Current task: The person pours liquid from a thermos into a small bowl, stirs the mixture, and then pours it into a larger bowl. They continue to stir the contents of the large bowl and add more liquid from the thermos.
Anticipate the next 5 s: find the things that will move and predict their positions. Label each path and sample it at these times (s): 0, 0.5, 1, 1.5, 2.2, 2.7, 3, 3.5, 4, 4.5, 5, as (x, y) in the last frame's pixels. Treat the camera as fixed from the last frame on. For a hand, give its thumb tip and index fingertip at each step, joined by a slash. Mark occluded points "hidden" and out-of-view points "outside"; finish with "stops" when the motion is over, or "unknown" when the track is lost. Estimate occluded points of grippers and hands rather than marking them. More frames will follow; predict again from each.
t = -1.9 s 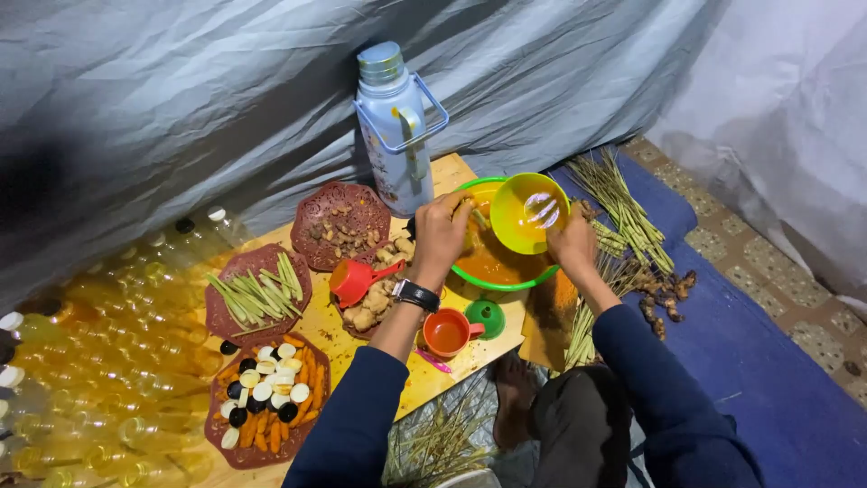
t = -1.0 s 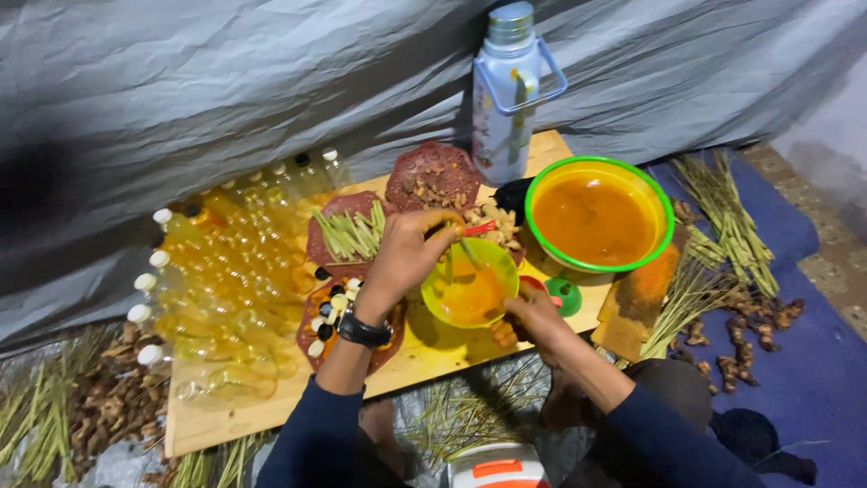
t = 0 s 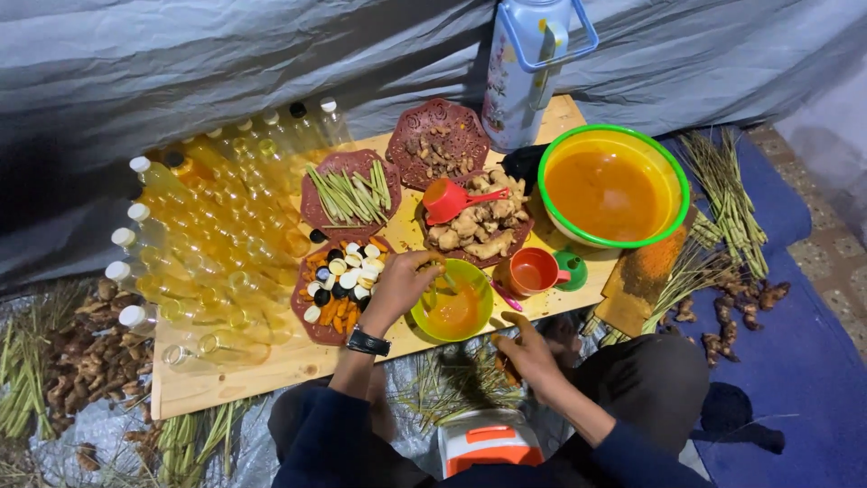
blue floral thermos: (522, 70) (522, 70) (522, 70) (513, 61) (520, 63) outside (536, 8) (546, 283) (534, 332) (543, 337) (556, 336)
blue thermos cap: outside outside outside outside outside outside outside (568, 125) (504, 222) (466, 197) (385, 201)
short lemongrass stalk: (448, 281) (447, 286) (430, 286) (412, 272) stops
short lemongrass stalk: (432, 290) (430, 292) (416, 294) (396, 278) stops
left hand: (439, 268)/(442, 259) (432, 269)/(436, 257) (411, 267)/(416, 264) (410, 266)/(390, 254) (353, 216)/(350, 217) (335, 205)/(336, 209) (304, 195)/(304, 185) (558, 292)/(545, 85) (531, 249)/(497, 211) (468, 236)/(455, 177) (375, 202)/(363, 190)
right hand: (497, 338)/(503, 319) (502, 285)/(492, 268) (556, 71)/(572, 88) (556, 36)/(537, 50) (567, 30)/(550, 26) outside (592, 85)/outside (687, 240)/(651, 287) (591, 309)/(584, 336) (584, 312)/(584, 340) (569, 301)/(570, 324)

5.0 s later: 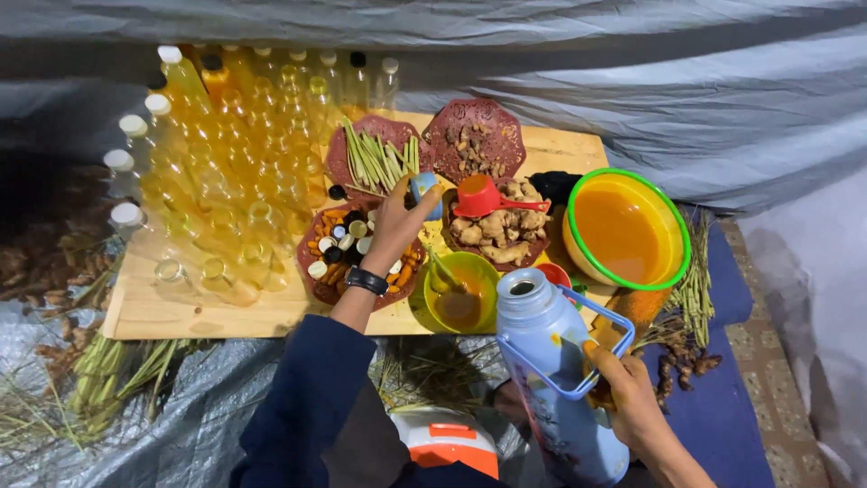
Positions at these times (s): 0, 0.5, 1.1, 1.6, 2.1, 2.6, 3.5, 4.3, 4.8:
blue thermos cap: (425, 195) (429, 208) (437, 211) (435, 209) (437, 210) (439, 212) (446, 214) stops
left hand: (435, 193)/(417, 177) (436, 197)/(433, 206) (445, 202)/(438, 203) (442, 197)/(440, 206) (445, 200)/(438, 203) (447, 202)/(442, 205) (453, 202)/(454, 216) stops
right hand: (595, 350)/(589, 373) (576, 347)/(576, 368) (566, 344)/(575, 368) (567, 343)/(579, 367) (568, 342)/(579, 367) (568, 340)/(578, 363) (561, 346)/(573, 374) stops

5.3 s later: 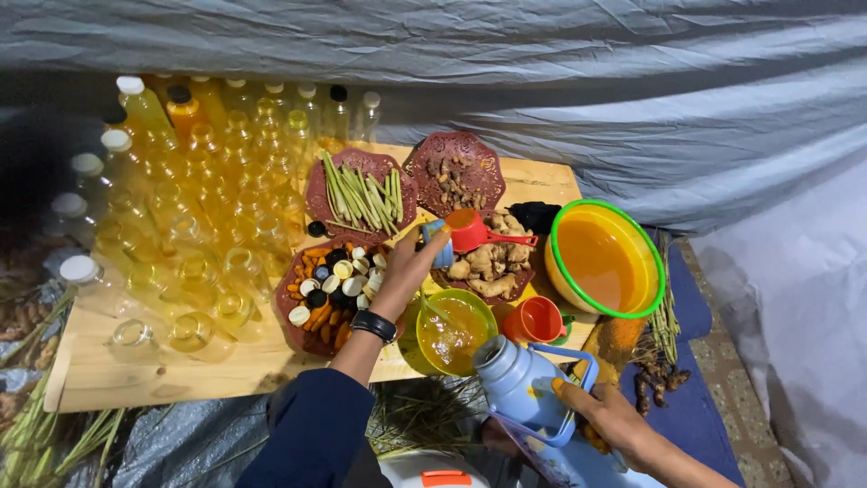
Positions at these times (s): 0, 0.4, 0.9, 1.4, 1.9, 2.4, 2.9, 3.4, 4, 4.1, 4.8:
blue floral thermos: (550, 418) (560, 404) (654, 225) (607, 113) (585, 119) (575, 129) (572, 135) (590, 146) stops
blue thermos cap: (436, 243) (407, 234) (383, 222) (370, 226) (370, 234) (363, 237) (368, 226) (545, 133) (590, 89) (588, 84) (597, 84)
left hand: (447, 233)/(431, 230) (411, 221)/(412, 214) (392, 211)/(361, 208) (373, 222)/(364, 211) (372, 235)/(360, 220) (365, 240)/(353, 222) (377, 235)/(347, 209) (562, 155)/(542, 99) (574, 103)/(595, 56) (575, 111)/(588, 50) (577, 149)/(560, 110)
right hand: (560, 383)/(578, 416) (626, 382)/(617, 425) (821, 235)/(766, 231) (696, 111)/(674, 123) (643, 119)/(626, 129) (632, 131)/(613, 142) (630, 137)/(610, 144) (647, 125)/(660, 108) (578, 96)/(589, 75) (576, 95)/(592, 73) (584, 96)/(589, 68)

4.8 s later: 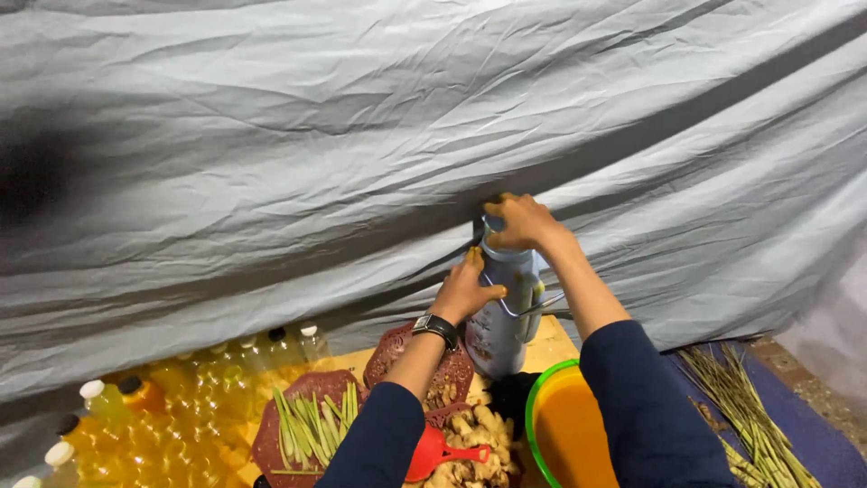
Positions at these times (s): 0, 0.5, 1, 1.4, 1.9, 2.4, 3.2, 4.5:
left hand: (507, 292)/(480, 255) (505, 290)/(479, 262) (500, 288)/(473, 254) (414, 331)/(412, 325) outside outside outside outside
right hand: (488, 242)/(488, 211) (474, 235)/(491, 210) (486, 237)/(485, 212) (466, 320)/(464, 303) outside outside outside outside

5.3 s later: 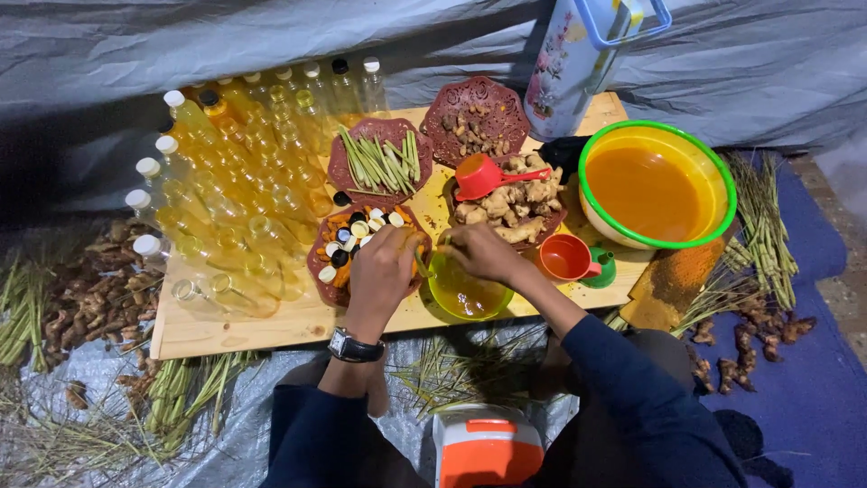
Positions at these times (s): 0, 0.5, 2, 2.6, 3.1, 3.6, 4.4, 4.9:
short lemongrass stalk: (448, 253) (499, 264) (472, 275) (493, 279) (481, 283) (475, 278) (472, 269) (496, 292)
short lemongrass stalk: (423, 264) (420, 270) (451, 256) (436, 264) (438, 260) (434, 265) (442, 273) (446, 274)
left hand: (420, 233)/(414, 239) (425, 236)/(417, 243) (439, 250)/(434, 253) (439, 246)/(430, 252) (439, 244)/(430, 251) (439, 242)/(430, 249) (446, 254)/(441, 259) (442, 251)/(439, 253)
right hand: (442, 253)/(454, 259) (494, 261)/(511, 260) (473, 283)/(475, 279) (498, 274)/(498, 272) (485, 284)/(485, 287) (480, 282)/(477, 281) (473, 276)/(467, 266) (494, 304)/(500, 300)

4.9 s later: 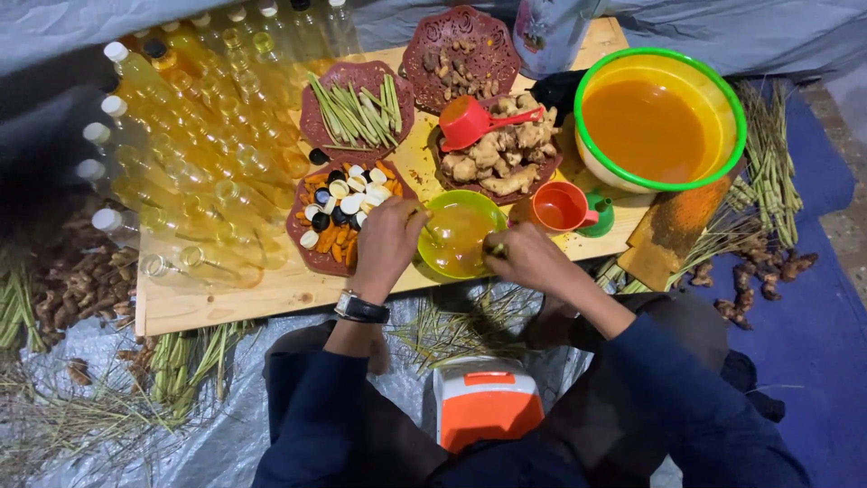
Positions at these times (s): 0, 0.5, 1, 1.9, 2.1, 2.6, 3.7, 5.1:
short lemongrass stalk: (486, 252) (460, 255) (486, 245) (487, 219) (461, 232) (477, 236) (489, 229) (482, 239)
left hand: (427, 212)/(423, 214) (415, 199)/(409, 212) (415, 198)/(402, 215) (418, 204)/(409, 211) (417, 208)/(410, 217) (418, 213)/(410, 222) (415, 212)/(410, 226) (418, 214)/(418, 223)
right hand: (484, 264)/(490, 260) (448, 257)/(447, 259) (480, 250)/(475, 248) (498, 239)/(502, 235) (459, 246)/(455, 240) (484, 254)/(484, 248) (486, 239)/(483, 231) (479, 250)/(481, 246)

